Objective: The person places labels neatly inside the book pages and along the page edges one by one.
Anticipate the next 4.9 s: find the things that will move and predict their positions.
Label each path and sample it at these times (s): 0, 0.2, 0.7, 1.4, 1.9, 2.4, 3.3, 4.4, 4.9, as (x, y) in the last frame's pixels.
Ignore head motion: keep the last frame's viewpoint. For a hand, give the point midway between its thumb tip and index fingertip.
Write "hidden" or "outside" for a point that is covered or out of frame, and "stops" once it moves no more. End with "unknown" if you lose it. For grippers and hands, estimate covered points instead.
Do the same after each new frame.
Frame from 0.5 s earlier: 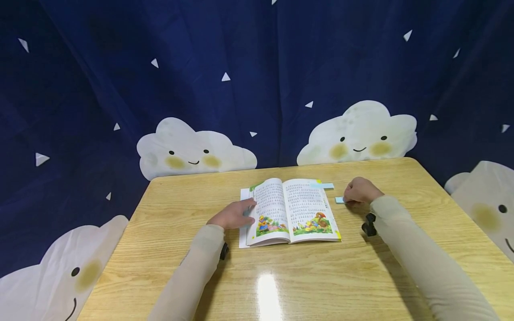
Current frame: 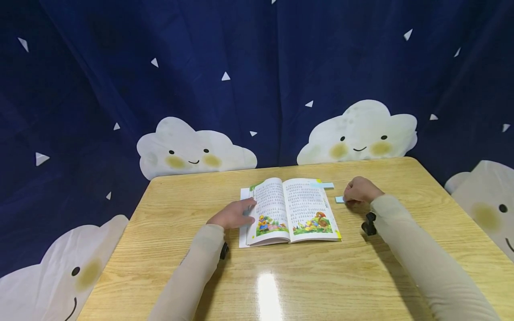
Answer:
light blue sticky label: (341, 199) (341, 199) (341, 199) (341, 200) (341, 199) (341, 199) (333, 198) (323, 199) (322, 199)
right hand: (350, 200) (350, 200) (350, 199) (349, 200) (349, 200) (348, 199) (339, 199) (327, 202) (326, 202)

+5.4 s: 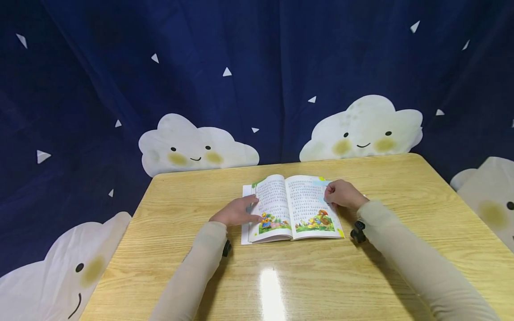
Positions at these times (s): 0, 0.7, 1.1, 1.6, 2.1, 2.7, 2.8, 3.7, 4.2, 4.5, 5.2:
right hand: (329, 200) (329, 201) (326, 204) (327, 203) (327, 205) (327, 204) (328, 205) (348, 192) (354, 190) (354, 193) (357, 196)

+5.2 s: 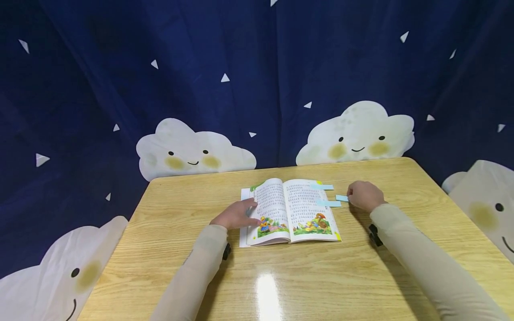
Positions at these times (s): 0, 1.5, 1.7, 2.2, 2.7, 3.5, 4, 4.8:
light blue sticky label: (343, 198) (343, 198) (343, 198) (343, 198) (336, 197) (338, 195) (340, 192) (333, 192)

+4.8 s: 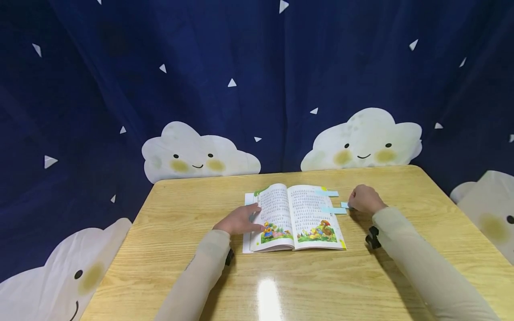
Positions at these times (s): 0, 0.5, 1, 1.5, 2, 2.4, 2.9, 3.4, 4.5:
light blue sticky label: (345, 205) (346, 204) (346, 204) (346, 204) (343, 201) (335, 210) (330, 217) stops
right hand: (356, 202) (356, 204) (355, 204) (355, 202) (348, 199) (340, 207) (334, 214) stops

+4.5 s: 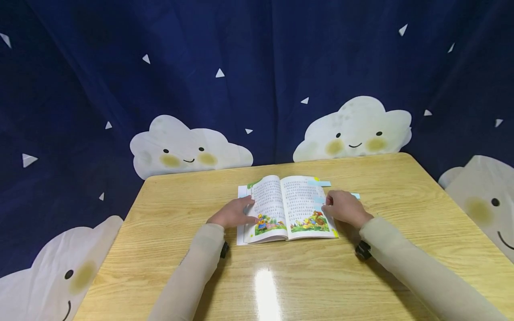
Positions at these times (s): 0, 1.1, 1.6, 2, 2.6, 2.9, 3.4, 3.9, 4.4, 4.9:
right hand: (329, 207) (328, 212) (323, 212) (322, 214) (324, 212) (322, 213) (326, 212) (322, 214) (313, 213) (279, 215)

